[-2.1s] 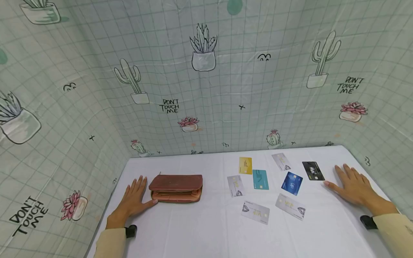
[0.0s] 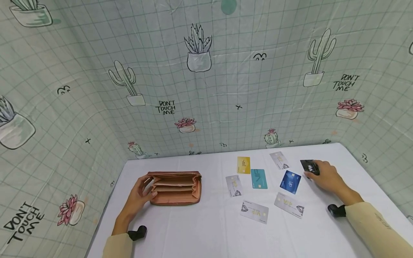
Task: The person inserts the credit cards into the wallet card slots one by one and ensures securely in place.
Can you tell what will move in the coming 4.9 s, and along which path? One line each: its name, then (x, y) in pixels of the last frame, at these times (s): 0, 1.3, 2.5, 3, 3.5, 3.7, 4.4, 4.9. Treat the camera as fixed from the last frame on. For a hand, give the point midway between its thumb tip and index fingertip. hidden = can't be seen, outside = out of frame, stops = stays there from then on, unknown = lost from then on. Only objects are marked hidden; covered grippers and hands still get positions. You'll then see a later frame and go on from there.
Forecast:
brown leather zip wallet: (175, 188) (176, 181) (177, 182) (177, 182) (178, 182) (179, 182) (182, 184) (184, 184)
black VIP card: (311, 168) (310, 168) (309, 169) (309, 169) (309, 169) (305, 166) (274, 166) (249, 166)

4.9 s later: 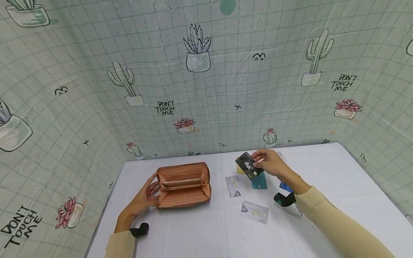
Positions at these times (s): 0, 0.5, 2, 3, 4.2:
black VIP card: (249, 166) (230, 167) (182, 163) (177, 166) (173, 170)
right hand: (253, 161) (234, 162) (188, 159) (181, 162) (176, 166)

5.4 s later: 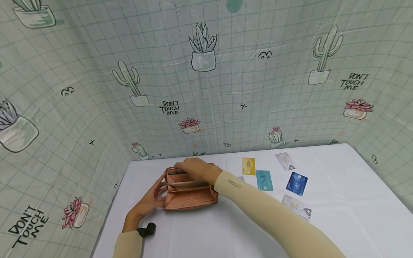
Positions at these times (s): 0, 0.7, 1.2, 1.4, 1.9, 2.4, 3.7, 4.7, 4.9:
dark blue card: (297, 183) (297, 183) (297, 183) (297, 183) (297, 183) (297, 183) (298, 182) (293, 171) (285, 168)
right hand: (182, 172) (211, 158) (250, 155) (263, 157) (289, 165) (301, 172) (299, 181) (294, 167) (287, 163)

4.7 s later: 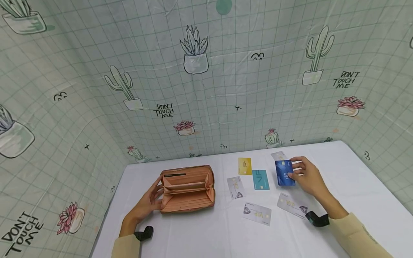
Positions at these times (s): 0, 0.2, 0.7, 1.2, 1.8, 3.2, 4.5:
dark blue card: (285, 173) (278, 170) (252, 165) (230, 163) (209, 162) (197, 166) (194, 170)
right hand: (290, 167) (282, 163) (257, 158) (236, 155) (215, 155) (200, 160) (196, 169)

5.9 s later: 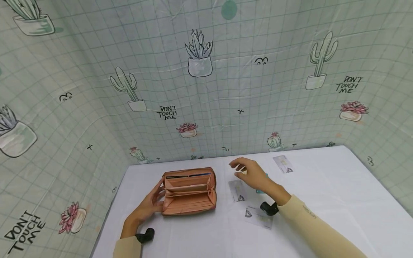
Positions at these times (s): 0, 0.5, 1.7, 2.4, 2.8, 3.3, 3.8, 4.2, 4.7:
silver VIP card: (296, 208) (296, 208) (292, 209) (289, 204) (275, 197) (255, 191) (225, 177) (200, 173) (182, 172)
right hand: (233, 168) (266, 179) (289, 206) (286, 196) (274, 189) (257, 184) (228, 172) (204, 168) (187, 167)

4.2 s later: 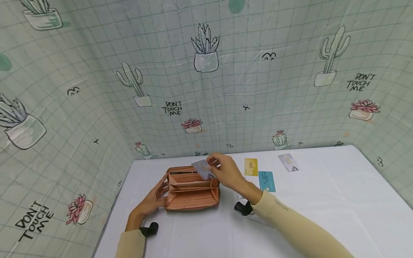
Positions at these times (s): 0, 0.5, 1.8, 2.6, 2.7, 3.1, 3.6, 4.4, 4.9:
silver VIP card: (204, 170) (187, 168) (180, 171) stops
right hand: (208, 165) (191, 164) (181, 166) (177, 168) (177, 167) (176, 168) (177, 168) (179, 171) (179, 173)

